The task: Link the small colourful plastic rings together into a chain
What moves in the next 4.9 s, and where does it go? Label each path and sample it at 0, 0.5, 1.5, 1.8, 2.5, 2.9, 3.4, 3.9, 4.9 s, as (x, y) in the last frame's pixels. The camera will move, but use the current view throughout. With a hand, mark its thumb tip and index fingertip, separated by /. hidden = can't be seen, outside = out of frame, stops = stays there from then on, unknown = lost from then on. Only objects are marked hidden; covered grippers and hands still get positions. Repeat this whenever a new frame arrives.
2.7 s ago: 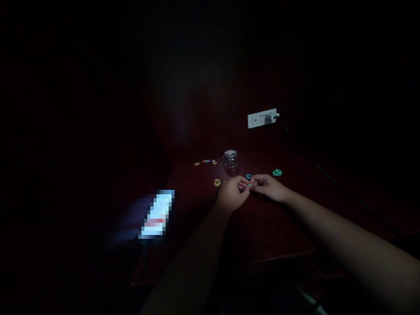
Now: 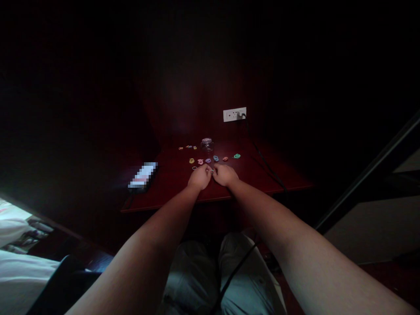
left hand: (211, 172)/(212, 172) (206, 166)/(208, 168) (203, 164)/(205, 165) (211, 170)/(211, 171) stops

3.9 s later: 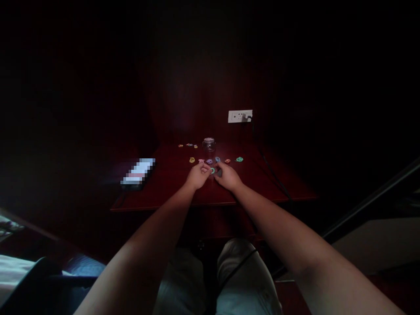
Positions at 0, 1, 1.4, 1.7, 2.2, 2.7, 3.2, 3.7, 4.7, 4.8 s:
right hand: (216, 176)/(213, 168) (215, 175)/(214, 174) (216, 173)/(215, 174) (216, 174)/(215, 174) (215, 174)/(214, 173) (214, 175)/(214, 173) (215, 173)/(215, 177) (215, 172)/(216, 178) (223, 161)/(226, 167) (223, 161)/(226, 167)

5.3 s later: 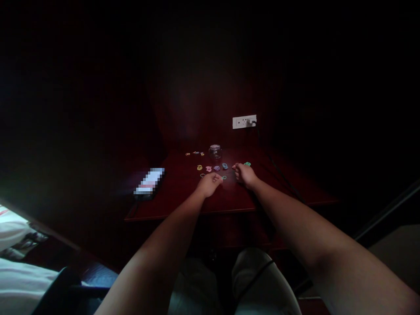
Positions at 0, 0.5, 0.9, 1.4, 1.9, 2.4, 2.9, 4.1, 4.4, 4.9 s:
right hand: (234, 163)/(233, 172) (223, 173)/(223, 179) (235, 163)/(230, 171) (228, 173)/(228, 178) (225, 176)/(225, 180) (225, 176)/(228, 179) (228, 175)/(229, 177) (226, 180)/(227, 179) stops

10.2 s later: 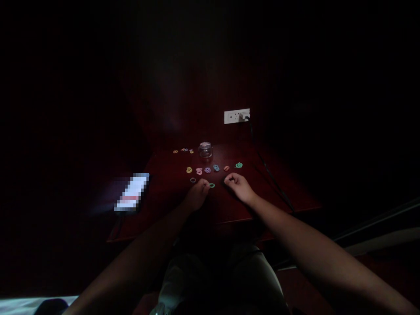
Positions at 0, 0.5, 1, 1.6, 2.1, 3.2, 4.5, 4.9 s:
small green ring link: (212, 186) (213, 184) (210, 181) (210, 182) (209, 184) hidden (217, 172) (214, 173)
left hand: (208, 185)/(209, 189) (210, 184)/(210, 187) (209, 182)/(208, 186) (207, 182)/(207, 185) (206, 181)/(206, 186) (211, 170)/(212, 172) (214, 171)/(214, 174) (211, 172)/(211, 175)
right hand: (224, 181)/(225, 183) (213, 186)/(215, 189) (209, 183)/(212, 184) (212, 184)/(214, 185) (209, 185)/(211, 186) (216, 173)/(222, 174) (216, 167)/(219, 180) (214, 167)/(216, 177)

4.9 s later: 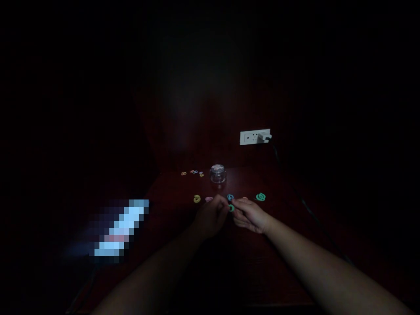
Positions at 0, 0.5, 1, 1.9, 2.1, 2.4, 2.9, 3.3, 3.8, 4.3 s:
small green ring link: (231, 208) (230, 204) (223, 202) (222, 197) (221, 197) (221, 200) stops
left hand: (228, 207)/(227, 210) (228, 207)/(227, 209) (222, 200)/(220, 202) (220, 200)/(219, 201) (220, 200)/(218, 199) (219, 201)/(222, 193) (220, 205)/(225, 197) (222, 203)/(221, 198) (222, 202)/(218, 201) (223, 202)/(221, 198)
right hand: (232, 200)/(234, 213) (232, 200)/(231, 210) (223, 195)/(224, 204) (220, 201)/(220, 208) (221, 203)/(221, 210) (222, 204)/(223, 211) (223, 202)/(223, 209) (222, 200)/(224, 199) stops

